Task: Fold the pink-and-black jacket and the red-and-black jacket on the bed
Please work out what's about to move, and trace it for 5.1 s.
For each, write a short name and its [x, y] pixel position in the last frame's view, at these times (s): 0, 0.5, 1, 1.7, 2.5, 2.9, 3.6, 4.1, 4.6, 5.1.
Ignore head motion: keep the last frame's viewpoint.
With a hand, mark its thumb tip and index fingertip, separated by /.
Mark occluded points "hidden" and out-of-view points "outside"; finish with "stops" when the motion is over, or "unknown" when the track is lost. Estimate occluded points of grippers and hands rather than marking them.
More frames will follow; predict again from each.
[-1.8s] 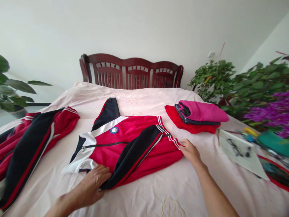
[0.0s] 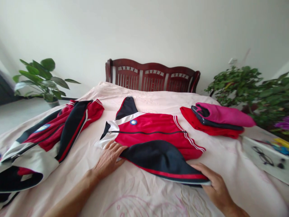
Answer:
red, black and white track jacket: [148, 140] [150, 142] [149, 142] [150, 142] [148, 140] [149, 141] [148, 144] [146, 140] [144, 133] [145, 133]
left hand: [123, 157]/[128, 150] [125, 171]/[134, 160] [119, 176]/[129, 177] [137, 180]/[141, 181] [161, 151]/[162, 141] [155, 155]/[159, 143] [118, 178]/[131, 165] [116, 152]/[121, 153] [120, 136]/[118, 137] [121, 136]/[119, 138]
right hand: [201, 179]/[188, 167] [192, 179]/[185, 176] [194, 173]/[185, 172] [189, 163]/[185, 163] [195, 164]/[193, 168] [187, 168]/[181, 156] [203, 165]/[192, 157] [198, 147]/[191, 146] [181, 130]/[180, 130] [174, 146]/[171, 141]

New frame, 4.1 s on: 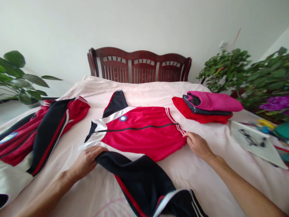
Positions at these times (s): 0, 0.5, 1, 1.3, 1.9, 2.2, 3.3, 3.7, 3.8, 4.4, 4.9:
red, black and white track jacket: [135, 136] [134, 128] [135, 129] [135, 129] [137, 127] stops
left hand: [102, 154]/[108, 154] [107, 135]/[106, 137] [108, 135]/[107, 137] [107, 139]/[107, 133] [102, 146]/[107, 132] [97, 137]/[100, 133] [95, 144]/[98, 145] [104, 139]/[104, 140] [104, 140]/[103, 142] [90, 144]/[92, 143] [99, 146]/[105, 146]
right hand: [188, 137]/[182, 136] [173, 121]/[172, 122] [165, 139]/[162, 134] [178, 206]/[168, 194] [173, 85]/[170, 85] [168, 81]/[169, 83] [190, 126]/[187, 124] [181, 128]/[183, 129] [182, 126]/[183, 126] [184, 128]/[183, 120] [183, 132]/[171, 129]

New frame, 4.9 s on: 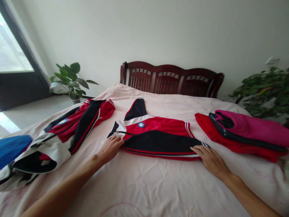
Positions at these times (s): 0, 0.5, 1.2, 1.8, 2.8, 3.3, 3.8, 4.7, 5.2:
red, black and white track jacket: [156, 137] [152, 153] [151, 154] [152, 154] [152, 152] [153, 146] [154, 143] [153, 150] [147, 149]
left hand: [118, 146]/[123, 147] [98, 169]/[108, 166] [143, 166]/[150, 151] [142, 151]/[141, 151] [130, 147]/[126, 150] unknown
right hand: [206, 155]/[191, 148] [222, 190]/[199, 177] [187, 167]/[183, 153] [186, 157]/[184, 152] [187, 155]/[183, 152] [181, 129]/[177, 126] [183, 130]/[176, 129] [193, 145]/[183, 143] [147, 118]/[148, 118]

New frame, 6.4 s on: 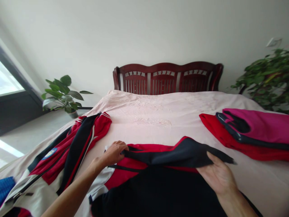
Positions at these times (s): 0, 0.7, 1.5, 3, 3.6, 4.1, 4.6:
red, black and white track jacket: [154, 178] [159, 178] [156, 180] [156, 184] [158, 180] [156, 180] [160, 184]
left hand: [121, 154]/[128, 153] [134, 154]/[131, 157] [139, 161]/[147, 159] [123, 148]/[124, 149] [148, 187]/[155, 180] [136, 184]/[146, 183] [147, 184]/[145, 186]
right hand: [206, 150]/[199, 142] [212, 159]/[212, 152] [210, 158]/[211, 148] [156, 190]/[149, 170] [208, 149]/[211, 151] [217, 156]/[215, 158] [221, 163]/[224, 169]

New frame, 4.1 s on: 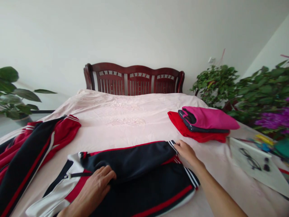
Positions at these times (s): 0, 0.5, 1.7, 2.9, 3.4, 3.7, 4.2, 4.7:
red, black and white track jacket: [126, 178] [131, 180] [125, 177] [128, 178] [128, 179] [129, 179] [128, 180] [131, 182]
left hand: [104, 187]/[116, 183] [117, 183]/[115, 186] [77, 158]/[71, 159] [86, 153]/[86, 146] [88, 152]/[88, 147] [87, 154]/[91, 147] [99, 148]/[100, 144] [107, 159]/[105, 148]
right hand: [176, 144]/[176, 147] [180, 149]/[181, 153] [155, 154]/[154, 145] [154, 153]/[155, 145] [154, 153]/[155, 145] [154, 153]/[155, 145] [154, 153]/[155, 145] [161, 151]/[162, 143]

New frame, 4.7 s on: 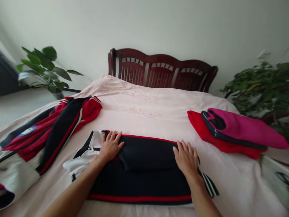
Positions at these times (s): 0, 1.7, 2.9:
red, black and white track jacket: [142, 167] [122, 167] [125, 168]
left hand: [123, 141]/[122, 132] [142, 142]/[152, 146] [136, 155]/[139, 144]
right hand: [176, 148]/[178, 141] [152, 137]/[150, 136] [146, 148]/[147, 139]

